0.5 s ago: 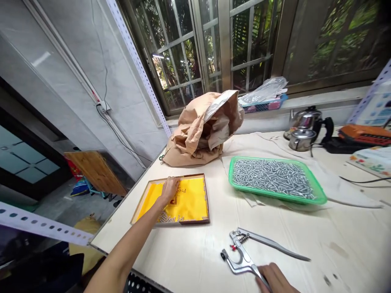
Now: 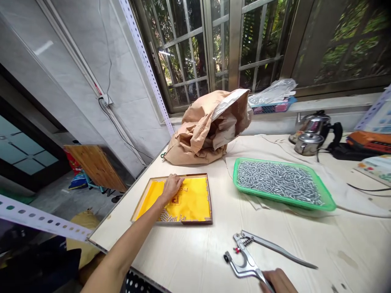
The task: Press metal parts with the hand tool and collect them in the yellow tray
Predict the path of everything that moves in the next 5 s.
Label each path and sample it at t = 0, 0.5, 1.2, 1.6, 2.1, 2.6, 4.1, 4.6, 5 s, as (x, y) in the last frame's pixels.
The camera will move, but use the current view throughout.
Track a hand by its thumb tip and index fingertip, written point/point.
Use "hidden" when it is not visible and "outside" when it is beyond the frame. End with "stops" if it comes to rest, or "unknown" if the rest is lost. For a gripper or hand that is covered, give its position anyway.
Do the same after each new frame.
silver hand press pliers: hidden (255, 261) (255, 261) (255, 261) (253, 253) (253, 251) (225, 263) stops
small metal pin: hidden hidden hidden hidden hidden (168, 203) outside outside outside
left hand: (180, 178)/(180, 183) (145, 198)/(141, 198) (136, 208)/(140, 206) (140, 207)/(141, 201) (181, 209)/(179, 214) (168, 206)/(170, 207) outside outside outside/(218, 292)

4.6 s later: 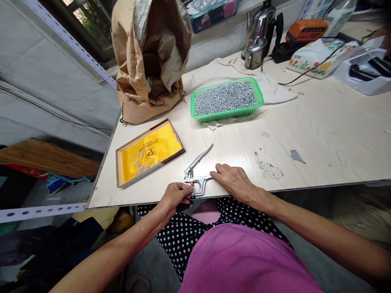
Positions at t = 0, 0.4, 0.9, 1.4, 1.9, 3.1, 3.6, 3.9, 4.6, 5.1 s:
silver hand press pliers: (199, 177) (199, 176) (198, 178) (199, 177) (198, 178) (205, 168) (195, 168) (189, 173) stops
small metal pin: (192, 189) (191, 187) (190, 189) (191, 190) (190, 192) hidden hidden (181, 185) hidden hidden
left hand: (198, 188)/(193, 191) (195, 185)/(190, 188) (195, 189)/(189, 191) (197, 190)/(190, 193) (197, 190)/(190, 193) (207, 173)/(204, 169) (193, 177)/(191, 165) (179, 182)/(176, 187) (166, 193)/(167, 196) (170, 109)/(167, 97)
right hand: (221, 176)/(217, 179) (218, 178)/(213, 178) (218, 181)/(213, 181) (214, 188)/(209, 165) (214, 185)/(210, 163) (208, 171)/(210, 167) (205, 178)/(197, 158) (197, 181)/(193, 172) (197, 175)/(193, 173) (197, 174)/(194, 175)

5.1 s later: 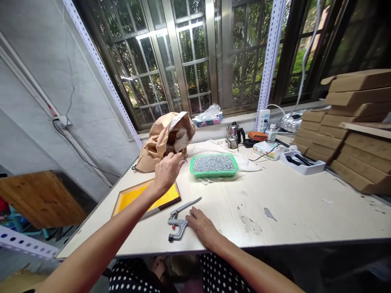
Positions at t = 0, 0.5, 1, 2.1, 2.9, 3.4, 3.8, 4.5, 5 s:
small metal pin: hidden hidden hidden hidden hidden hidden (167, 216) (174, 230) (173, 231)
left hand: (182, 163)/(181, 157) (138, 200)/(140, 202) (161, 224)/(157, 210) (168, 206)/(170, 208) (143, 193)/(144, 198) (148, 196)/(150, 199) (166, 214)/(166, 217) (178, 226)/(173, 234) (179, 230)/(171, 238)

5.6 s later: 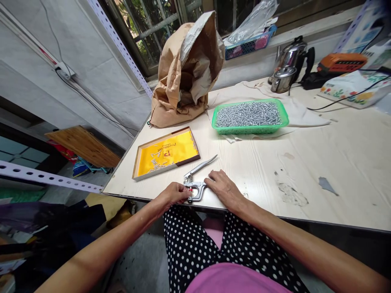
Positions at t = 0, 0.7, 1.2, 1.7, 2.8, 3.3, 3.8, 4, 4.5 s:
silver hand press pliers: (198, 181) (198, 182) (200, 182) (200, 182) (204, 182) (215, 179) (213, 178) (202, 181) (196, 185)
left hand: (198, 193)/(187, 198) (196, 196)/(187, 199) (196, 196)/(187, 200) (194, 195)/(188, 200) (204, 190)/(203, 181) (221, 187)/(218, 178) (216, 187)/(213, 174) (204, 191)/(205, 181) (185, 188)/(183, 192)
right hand: (209, 184)/(206, 185) (208, 190)/(200, 163) (210, 193)/(202, 166) (210, 191)/(204, 167) (213, 188)/(211, 173) (219, 187)/(220, 177) (218, 189)/(216, 170) (220, 176)/(216, 162) (203, 191)/(202, 185)

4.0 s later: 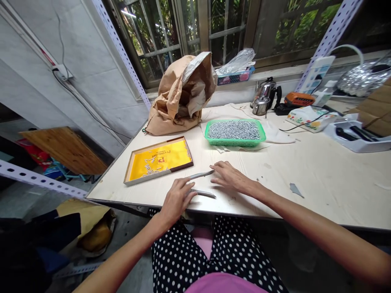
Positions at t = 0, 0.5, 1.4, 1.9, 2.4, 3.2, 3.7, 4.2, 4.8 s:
silver hand press pliers: (195, 185) (189, 190) stops
small metal pin: hidden hidden hidden hidden hidden (160, 161) (180, 194) (179, 199) (180, 199)
left hand: (197, 194)/(199, 185) (179, 191)/(177, 196) (183, 196)/(176, 198) (205, 130)/(202, 136) (157, 153)/(158, 156) (159, 163)/(160, 166) (182, 194)/(179, 198) (182, 197)/(178, 203) (183, 199)/(177, 204)
right hand: (212, 181)/(208, 169) (196, 195)/(194, 190) (196, 193)/(196, 193) (199, 193)/(196, 192) (199, 190)/(197, 192) (197, 191)/(197, 193) (196, 191)/(197, 193) (197, 191)/(196, 193) (199, 197)/(198, 170)

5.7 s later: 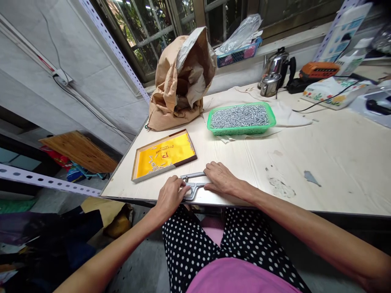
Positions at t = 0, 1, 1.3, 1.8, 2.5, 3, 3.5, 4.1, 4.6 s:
silver hand press pliers: (194, 183) (208, 179) (193, 185) (192, 187) (202, 182) (206, 179) (206, 181) (207, 181) (206, 177)
left hand: (190, 188)/(187, 188) (209, 186)/(206, 183) (187, 181)/(184, 183) (183, 194)/(178, 197) (192, 190)/(187, 196) (192, 145)/(187, 153) (152, 137)/(154, 139) (154, 147)/(155, 149) (182, 172)/(183, 174)
right hand: (205, 186)/(207, 178) (212, 185)/(213, 182) (214, 195)/(211, 174) (216, 189)/(212, 184) (215, 185)/(211, 184) (222, 179)/(221, 182) (222, 182)/(218, 182) (219, 183)/(217, 181) (219, 180)/(218, 179)

